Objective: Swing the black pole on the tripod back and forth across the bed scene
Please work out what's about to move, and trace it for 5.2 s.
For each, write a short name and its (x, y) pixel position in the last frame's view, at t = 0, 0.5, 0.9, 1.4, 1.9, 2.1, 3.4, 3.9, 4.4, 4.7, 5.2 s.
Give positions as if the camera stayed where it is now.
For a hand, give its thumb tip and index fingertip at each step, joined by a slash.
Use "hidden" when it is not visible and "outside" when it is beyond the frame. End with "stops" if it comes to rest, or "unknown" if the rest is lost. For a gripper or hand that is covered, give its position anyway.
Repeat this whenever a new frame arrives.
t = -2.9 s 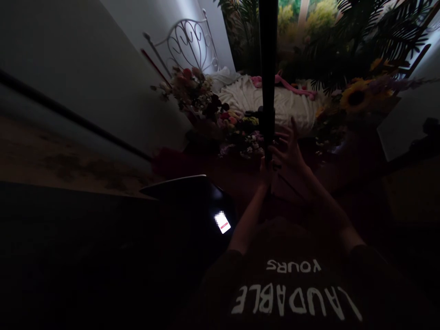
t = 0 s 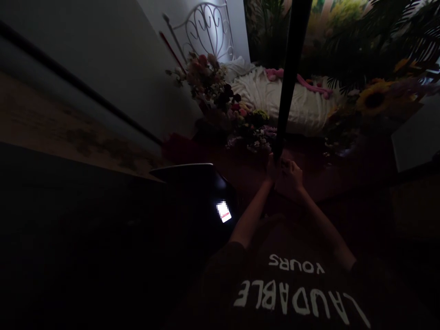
black telescopic light stand pole: (402, 177) (402, 177) (402, 177) outside outside outside outside outside outside outside outside
right hand: (289, 161)/(285, 166) (317, 184)/(314, 186) (355, 200)/(358, 200) (366, 198)/(357, 200) (377, 199)/(364, 203) (376, 197)/(364, 201) unknown

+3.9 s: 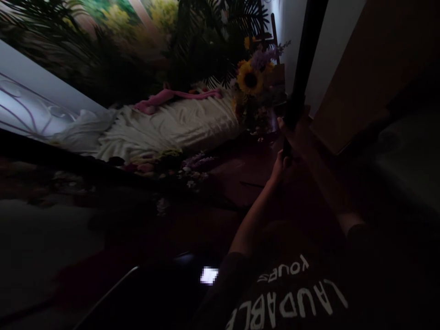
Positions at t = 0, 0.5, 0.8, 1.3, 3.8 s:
black telescopic light stand pole: (93, 168) (93, 168) (93, 168) (93, 168) (85, 153)
black telescopic light stand pole: (300, 87) (297, 95) (297, 94) (297, 93) (287, 142)
left hand: (288, 156)/(286, 149) (289, 157)/(282, 145) (287, 156)/(285, 150) (287, 156)/(285, 151) (206, 191)/(205, 186)
right hand: (279, 120)/(287, 108) (275, 148)/(281, 138) (285, 157)/(290, 144) (295, 155)/(297, 154) unknown

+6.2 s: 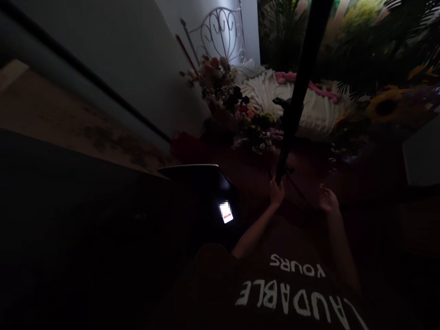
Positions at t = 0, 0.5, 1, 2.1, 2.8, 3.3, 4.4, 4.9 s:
black telescopic light stand pole: (406, 195) (406, 195) outside outside outside outside outside outside
left hand: (282, 181)/(278, 176) (346, 191)/(347, 186) (375, 203)/(375, 198) stops
right hand: (323, 190)/(323, 186) (376, 225)/(375, 220) (388, 218)/(377, 216) (417, 188)/outside (432, 166)/(413, 176) outside (382, 209)/(382, 208) (375, 212)/(380, 209)

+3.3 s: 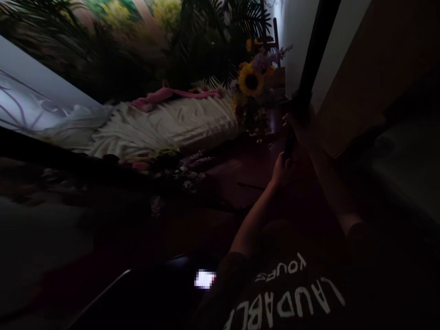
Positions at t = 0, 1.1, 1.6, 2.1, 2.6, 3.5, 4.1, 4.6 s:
black telescopic light stand pole: (93, 168) (93, 168) (93, 168) (93, 168) (93, 168) (58, 171) (66, 163) (42, 172)
black telescopic light stand pole: (306, 87) (304, 93) (301, 95) (296, 135) stops
left hand: (289, 159)/(288, 154) (289, 159)/(289, 154) (289, 159)/(287, 153) (230, 192)/(235, 193) (189, 200)/(191, 197) (200, 193)/(201, 190) stops
right hand: (288, 115)/(290, 111) (296, 157)/(296, 156) (296, 161)/(296, 158) (289, 173)/(291, 172) (256, 179)/(255, 177) (214, 187)/(217, 196) (211, 190)/(213, 193) (187, 197)/(181, 166)

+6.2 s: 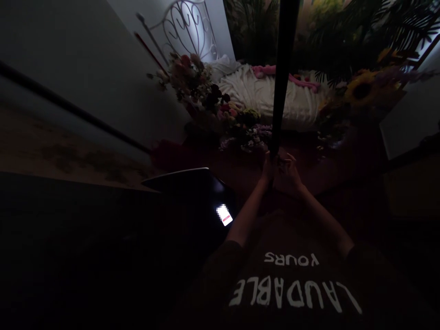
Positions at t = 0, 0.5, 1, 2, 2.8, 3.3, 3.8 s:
black telescopic light stand pole: (395, 163) (395, 163) (395, 163) (395, 163) (395, 163) outside outside

